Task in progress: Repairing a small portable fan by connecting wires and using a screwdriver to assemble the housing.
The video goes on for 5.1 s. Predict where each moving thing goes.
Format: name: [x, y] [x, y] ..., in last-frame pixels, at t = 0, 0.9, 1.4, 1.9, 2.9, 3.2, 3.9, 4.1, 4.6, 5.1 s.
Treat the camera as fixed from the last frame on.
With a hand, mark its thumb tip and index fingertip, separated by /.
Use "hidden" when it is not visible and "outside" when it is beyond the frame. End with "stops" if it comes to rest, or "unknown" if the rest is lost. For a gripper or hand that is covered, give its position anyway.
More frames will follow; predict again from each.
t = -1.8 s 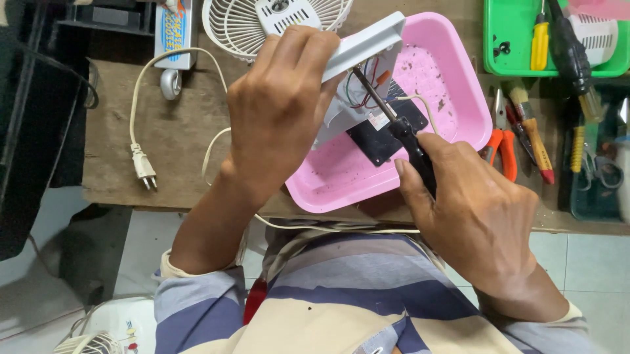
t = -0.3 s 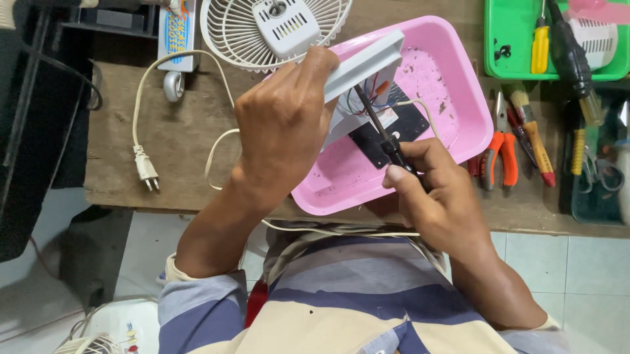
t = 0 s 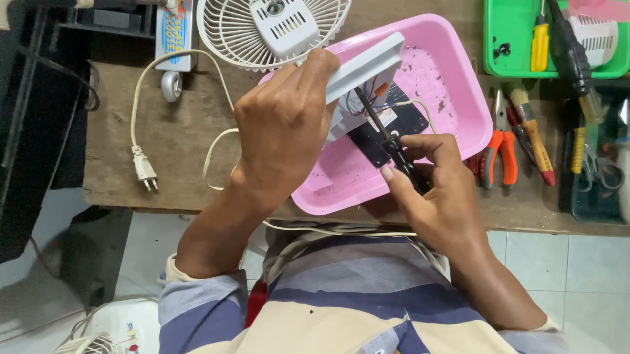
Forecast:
small white fan: [343, 75] [342, 79] [345, 76] [333, 63] [319, 72] stops
black-handled screwdriver: [392, 148] [393, 147] [390, 146] [449, 128] [550, 97] [550, 80] [484, 77] [480, 74] hidden hidden
left hand: [314, 82]/[328, 73] [315, 77]/[330, 77] [322, 82]/[329, 78] [344, 88]/[329, 41] [287, 150]/[279, 144] [344, 133]/[343, 132] [362, 141]/[346, 112] [350, 134]/[343, 130] [365, 117]/[335, 105] [358, 110]/[335, 105]
right hand: [392, 169]/[404, 147] [396, 165]/[404, 141] [401, 159]/[396, 148] [455, 146]/[453, 117] [538, 108]/[556, 97] [533, 89]/[551, 77] [488, 82]/[486, 71] [486, 86]/[483, 71] [491, 93]/[474, 73] [492, 90]/[477, 76]

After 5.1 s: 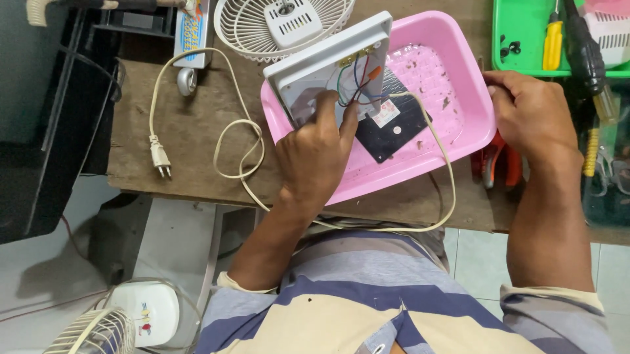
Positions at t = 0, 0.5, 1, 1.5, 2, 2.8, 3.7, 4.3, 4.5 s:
left hand: [356, 107]/[334, 102] [341, 112]/[327, 98] [334, 107]/[326, 95] [334, 94]/[317, 103] [338, 100]/[321, 112] [299, 128]/[249, 107] [323, 106]/[271, 60] [330, 94]/[294, 70] [313, 82]/[300, 69]
right hand: [497, 90]/[484, 77] [494, 89]/[493, 75] [493, 90]/[492, 74] [493, 90]/[494, 74] [507, 72]/[509, 69] [391, 95]/[399, 85] [390, 100]/[392, 97] [382, 119]/[387, 115] [390, 119]/[387, 112]

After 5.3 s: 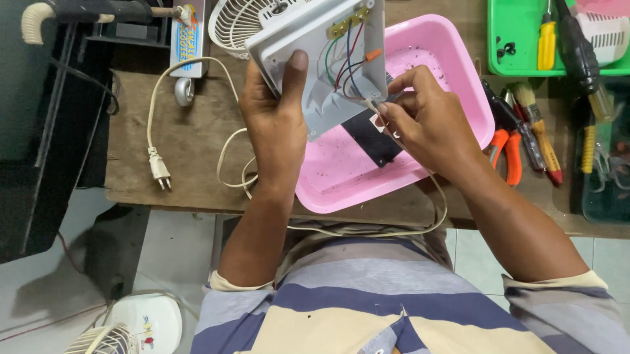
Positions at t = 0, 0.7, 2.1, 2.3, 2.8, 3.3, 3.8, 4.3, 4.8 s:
small white fan: [310, 47] [306, 47] [315, 51] [320, 52] [308, 60] [314, 55] stops
left hand: [299, 56]/[293, 42] [293, 52]/[286, 38] [303, 61]/[296, 44] [310, 69]/[293, 45] [354, 87]/[218, 46] [370, 99]/[285, 42] [365, 87]/[294, 37] [364, 92]/[295, 36] [367, 87]/[296, 37]
right hand: [382, 106]/[391, 98] [377, 113]/[387, 90] [378, 98]/[392, 94] [378, 99]/[391, 96] [378, 97]/[388, 92] [373, 106]/[383, 99] [377, 113]/[380, 98] stops

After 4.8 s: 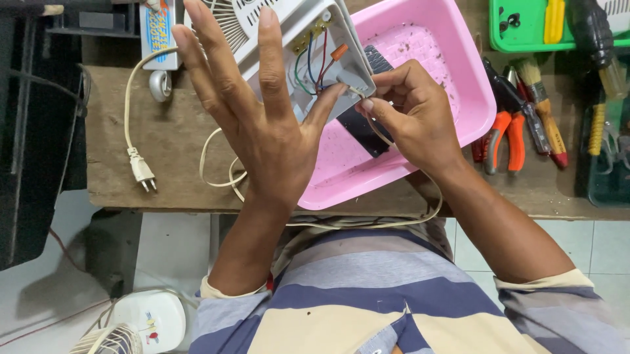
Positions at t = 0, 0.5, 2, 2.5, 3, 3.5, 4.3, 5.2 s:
small white fan: [293, 43] [322, 39] [285, 41] [266, 31] [277, 33] [284, 28] stops
cream power cord with plug: [231, 183] [232, 182] [289, 214] [289, 214] [289, 214] [289, 214] [285, 216] [283, 214]
left hand: [356, 73]/[270, 22] [366, 79]/[309, 24] [252, 68]/[256, 61] [218, 24]/[222, 9] [219, 2]/outside outside [236, 1]/outside outside
right hand: [363, 102]/[370, 85] [366, 109]/[375, 94] [429, 76]/[417, 67] [472, 62]/[462, 56] [420, 95]/[419, 87] [420, 48]/[399, 62] [397, 83]/[383, 87] [374, 79]/[375, 73]

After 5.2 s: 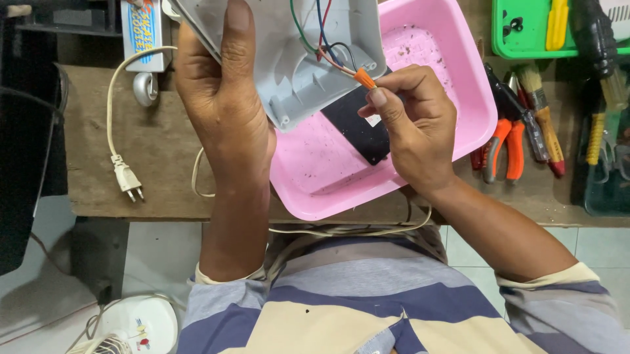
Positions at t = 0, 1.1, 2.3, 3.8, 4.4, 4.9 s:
small white fan: [285, 41] [292, 45] [301, 43] [308, 50] [302, 76] [305, 74]
cream power cord with plug: [281, 231] [281, 232] [280, 230] [220, 190] [202, 201] [202, 201]
left hand: [234, 12]/[240, 4] [246, 16]/[247, 2] [272, 28]/[262, 1] [288, 59]/[280, 32] [278, 131]/[239, 91] [240, 192]/[255, 188]
right hand: [377, 92]/[379, 86] [384, 86]/[389, 85] [384, 84]/[392, 62] [377, 96]/[388, 85] [447, 111]/[452, 114] [528, 97]/[516, 109]

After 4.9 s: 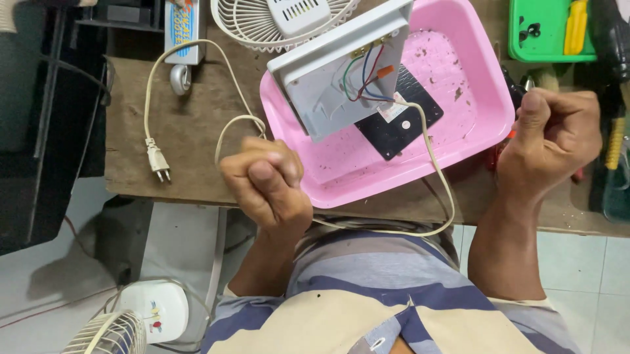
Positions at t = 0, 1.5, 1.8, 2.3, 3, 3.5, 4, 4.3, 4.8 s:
small white fan: [327, 55] [364, 73] [368, 72] [365, 79] [363, 84] [364, 70] stops
cream power cord with plug: [220, 143] [220, 143] [220, 143] [240, 184] [239, 186] [232, 185] [230, 182] [230, 179] [279, 215]
left hand: [263, 158]/[275, 159] [333, 128]/[325, 84] [339, 130]/[332, 90] [330, 129]/[326, 90] [321, 125]/[325, 96] [279, 102]/[297, 111] [264, 98]/[283, 126] [277, 85]/[238, 40] [275, 5]/[295, 2]
right hand: [540, 91]/[529, 104] [510, 132]/[512, 99] [470, 117]/[478, 100] [436, 119]/[442, 110] [439, 113]/[438, 116] [437, 110]/[436, 114] [436, 109]/[434, 115] [435, 110]/[434, 115] [431, 116]/[431, 116]

